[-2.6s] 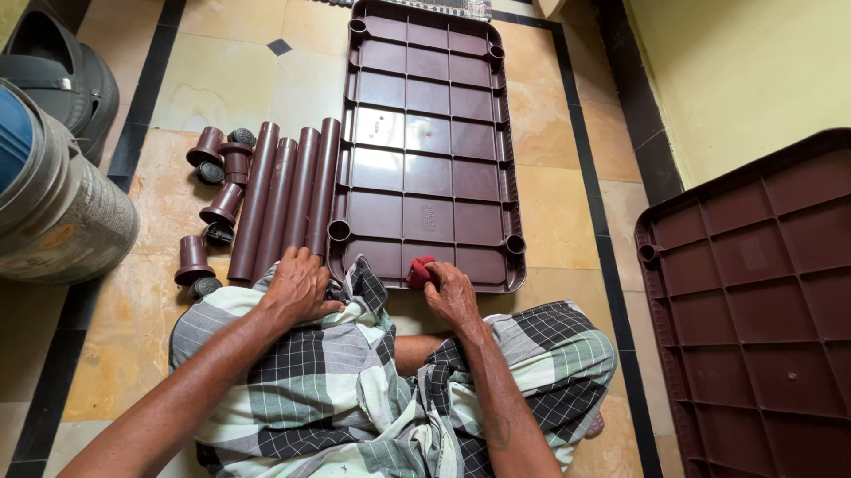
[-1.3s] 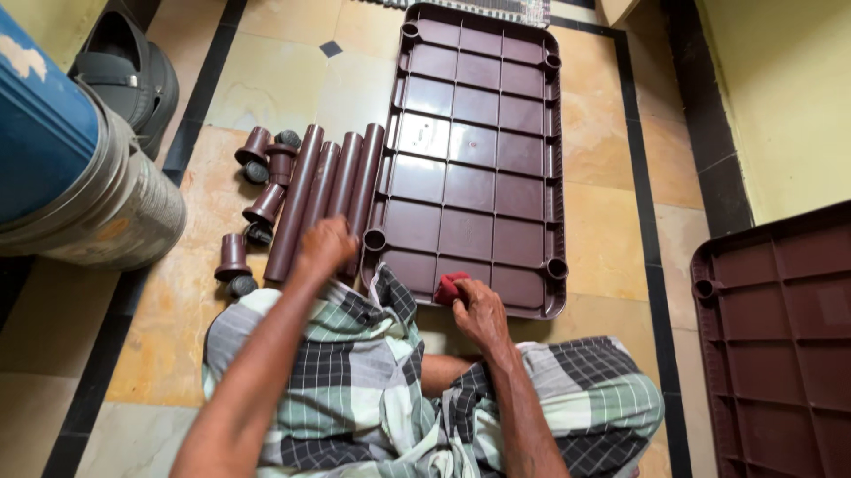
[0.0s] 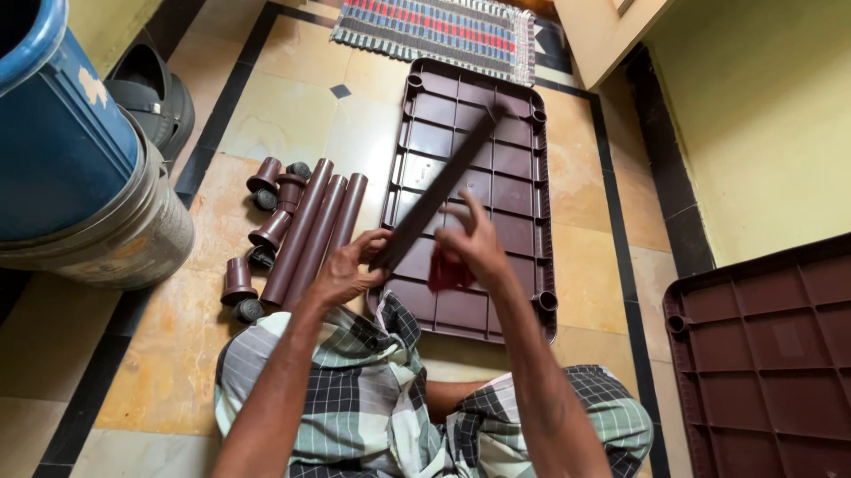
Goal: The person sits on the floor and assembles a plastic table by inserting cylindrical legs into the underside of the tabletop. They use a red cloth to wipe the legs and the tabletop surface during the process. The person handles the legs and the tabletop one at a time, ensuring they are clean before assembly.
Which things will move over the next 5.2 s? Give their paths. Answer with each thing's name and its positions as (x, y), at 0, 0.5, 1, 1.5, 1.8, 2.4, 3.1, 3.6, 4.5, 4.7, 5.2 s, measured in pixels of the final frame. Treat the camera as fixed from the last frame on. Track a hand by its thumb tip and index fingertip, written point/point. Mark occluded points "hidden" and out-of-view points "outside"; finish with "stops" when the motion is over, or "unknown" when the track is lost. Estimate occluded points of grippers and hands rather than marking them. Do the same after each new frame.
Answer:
red cloth: (448, 270) (415, 267) (409, 283) (519, 205) (456, 151) (392, 177) (403, 164) (418, 162) (405, 156) (404, 147) (420, 158)
maroon cylindrical table leg: (439, 189) (425, 207) (411, 221) (402, 224) (403, 227) (396, 229) (398, 232) (405, 221) (396, 243) (395, 228) (402, 207)
left hand: (384, 273)/(386, 230) (383, 268)/(390, 241) (400, 263)/(398, 238) (402, 249)/(394, 239) (402, 249)/(394, 241) (423, 241)/(405, 219) (416, 249)/(405, 225) (425, 224)/(411, 204) (476, 446)/(461, 452) (412, 374)/(407, 364) (424, 208)/(401, 188)
right hand: (440, 235)/(464, 195) (403, 225)/(413, 219) (395, 245)/(399, 236) (525, 155)/(512, 162) (480, 87)/(472, 109) (376, 196)/(376, 186) (383, 157)/(384, 173) (397, 161)/(393, 173) (387, 159)/(387, 179) (384, 155)/(385, 171) (406, 152)/(397, 163)

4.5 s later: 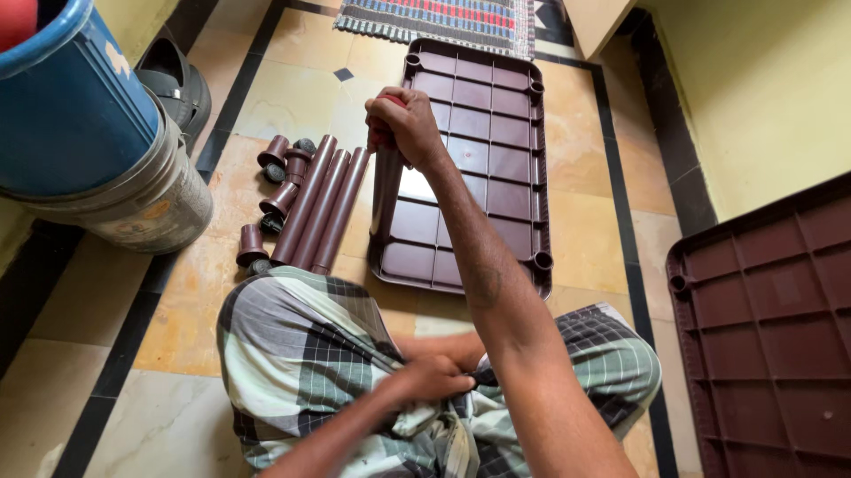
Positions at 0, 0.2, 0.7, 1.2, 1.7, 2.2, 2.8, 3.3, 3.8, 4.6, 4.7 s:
red cloth: (390, 104) (388, 95) (403, 105) (392, 109) (390, 109) (380, 121) (349, 245) (328, 214) (391, 154) (628, 227) (623, 229)
maroon cylindrical table leg: (386, 186) (382, 169) (390, 150) (388, 156) (383, 170) stops
maroon cylindrical table leg: (342, 210) (342, 210) (342, 210) (342, 210) (342, 210) (342, 210) (350, 197) (318, 139) (357, 119) (614, 202) (607, 211)
left hand: (473, 384)/(460, 394) (411, 321)/(408, 315) (414, 160)/(392, 143) (406, 185)/(399, 176) (408, 191)/(400, 196) (358, 217)/(358, 193) (342, 226)/(338, 228) (310, 178)/(308, 170) (304, 207)/(331, 176) (560, 260)/(566, 237) (554, 258)/(562, 236)
right hand: (373, 108)/(374, 127) (370, 103)/(372, 120) (390, 99)/(382, 111) (386, 109)/(374, 106) (378, 99)/(368, 107) (388, 100)/(389, 98) (344, 219)/(343, 225) (324, 187)/(328, 175) (377, 81)/(389, 43) (624, 190)/(641, 184) (622, 193)/(638, 189)

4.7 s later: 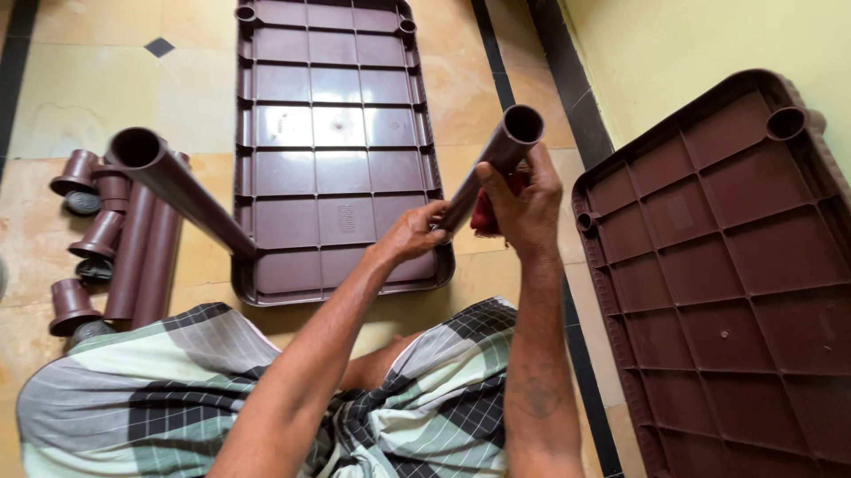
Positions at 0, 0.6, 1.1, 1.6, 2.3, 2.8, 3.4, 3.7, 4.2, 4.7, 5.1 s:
red cloth: (489, 210) (491, 209) (520, 178) (472, 180) (496, 207) (459, 209) (478, 209) (471, 203) (474, 216) (473, 210) (467, 210)
maroon cylindrical table leg: (484, 177) (480, 179) (482, 171) (484, 179) (466, 190) (467, 207) (457, 204) (449, 201) (441, 218) (455, 208) (447, 229)
left hand: (448, 234)/(454, 205) (451, 231)/(451, 200) (496, 194)/(478, 176) (493, 209)/(494, 190) (487, 220)/(484, 206) (480, 234)/(477, 216) (494, 216)/(472, 154) (488, 206)/(475, 168) (490, 227)/(473, 167) (495, 227)/(493, 194) (482, 228)/(484, 200)
right hand: (477, 168)/(500, 153) (476, 173)/(496, 149) (497, 127)/(486, 116) (495, 127)/(490, 134) (474, 157)/(465, 139) (477, 157)/(469, 163) (462, 148)/(457, 166) (471, 145)/(462, 165) (466, 158)/(457, 168) (478, 152)/(470, 170) (473, 151)/(471, 169)

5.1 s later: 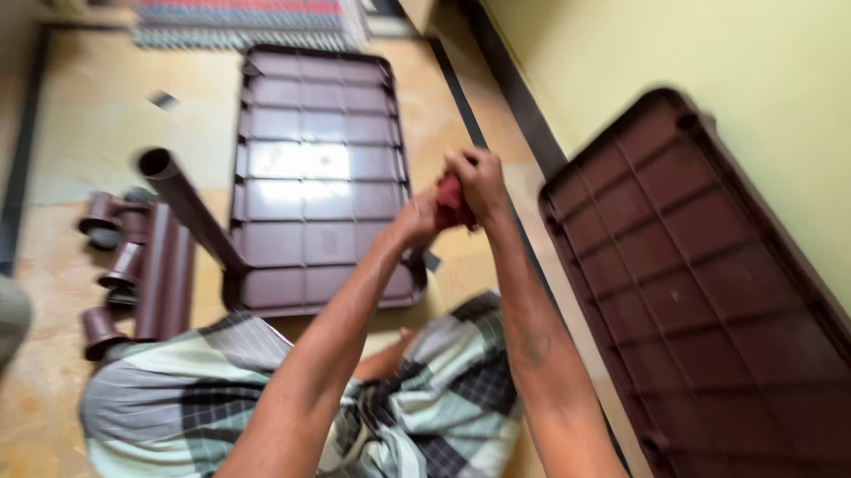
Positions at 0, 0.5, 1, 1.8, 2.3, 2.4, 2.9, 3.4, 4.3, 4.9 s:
red cloth: (451, 202) (379, 198) (151, 189) (126, 203) (203, 147) (153, 130) (140, 151) (128, 170) (119, 158) (112, 150)
maroon cylindrical table leg: (194, 215) (194, 215) (175, 222) (187, 228) (194, 196) (196, 196) (178, 210) (175, 211) (167, 215) (162, 220)
maroon cylindrical table leg: (436, 219) (404, 203) stops
left hand: (464, 220)/(463, 198) (154, 235)/(125, 220) (210, 202)/(188, 185) (211, 204)/(197, 204) (203, 209)/(187, 204) (207, 211)/(191, 206) (214, 214)/(200, 225) (209, 204)/(191, 200) (201, 203)/(182, 195) (207, 199)/(188, 181)
right hand: (452, 153)/(451, 169) (399, 137)/(379, 137) (90, 150)/(92, 157) (101, 133)/(119, 158) (242, 85)/(204, 114) (138, 63)/(128, 73) (90, 141)/(112, 156) (108, 180)/(141, 170) (101, 187)/(154, 174) (107, 145)/(130, 169)

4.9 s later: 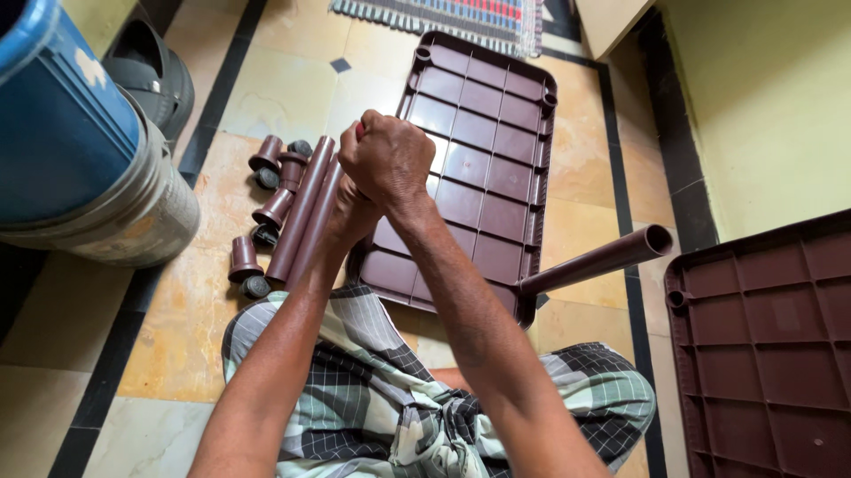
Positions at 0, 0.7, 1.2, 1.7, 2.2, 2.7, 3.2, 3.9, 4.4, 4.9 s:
red cloth: (360, 131) (370, 146) (373, 142) (571, 179) (640, 220) (643, 220) (641, 218) (673, 224) (671, 259) (623, 275)
left hand: (398, 188)/(389, 168) (404, 201)/(392, 179) (401, 190)/(378, 167) (386, 207)/(371, 196) (537, 300)/(525, 259) (608, 283)/(601, 265) (603, 282)/(597, 267) (563, 303)/(559, 278) (422, 259)/(417, 254) (371, 263)/(349, 244)
right hand: (359, 126)/(367, 151) (381, 108)/(376, 145) (390, 109)/(386, 147) (572, 131)/(565, 142) (621, 214)/(622, 213) (626, 218)/(627, 223) (626, 220)/(624, 225) (672, 210)/(666, 216) (718, 246)/(682, 233) (679, 255)/(651, 243)

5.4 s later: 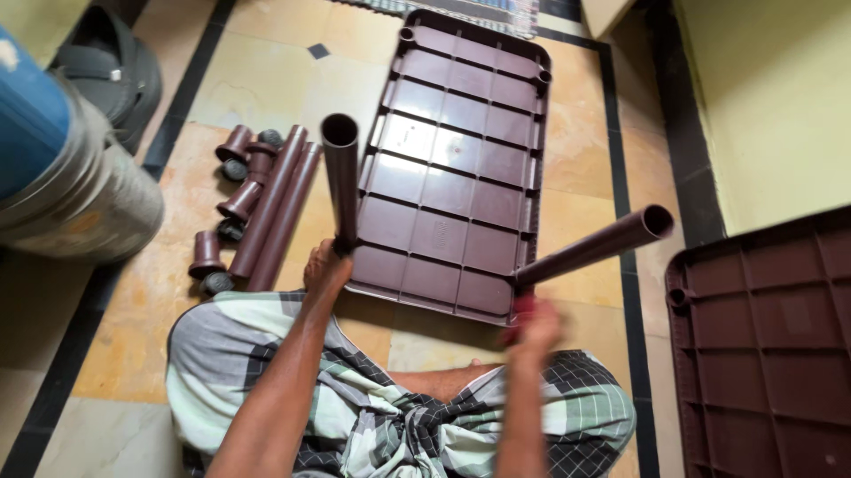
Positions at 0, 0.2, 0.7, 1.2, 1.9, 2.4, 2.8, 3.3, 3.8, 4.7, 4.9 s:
maroon plastic tabletop: (452, 166) (454, 163) (487, 151) (493, 142) (492, 150) (493, 151) (494, 152) (494, 199) (488, 199) (466, 177) (463, 177)
red cloth: (520, 316) (452, 317) (500, 287) (448, 255) (530, 272) (544, 274) (585, 262) (524, 276) (516, 279) (482, 281) (505, 280)
maroon cylindrical table leg: (343, 183) (346, 191) (463, 205) (481, 207) (610, 229) (643, 239) (696, 216) (737, 216) stops
left hand: (344, 249)/(336, 247) (346, 256)/(340, 253) (418, 261)/(417, 248) (429, 188)/(442, 180) (488, 241)/(486, 222) (409, 180)/(424, 160) (431, 203)/(444, 179) (469, 292)/(477, 262) (411, 316)/(427, 263) (372, 252)/(358, 216) (374, 281)/(373, 261)
right hand: (548, 298)/(537, 301) (459, 299)/(488, 307) (512, 278)/(535, 265) (449, 236)/(483, 223) (550, 249)/(570, 254) (566, 255)/(585, 269) (610, 242)/(621, 258) (546, 254)/(554, 277) (532, 256)/(563, 261) (477, 283)/(478, 284) (507, 279)/(508, 278)

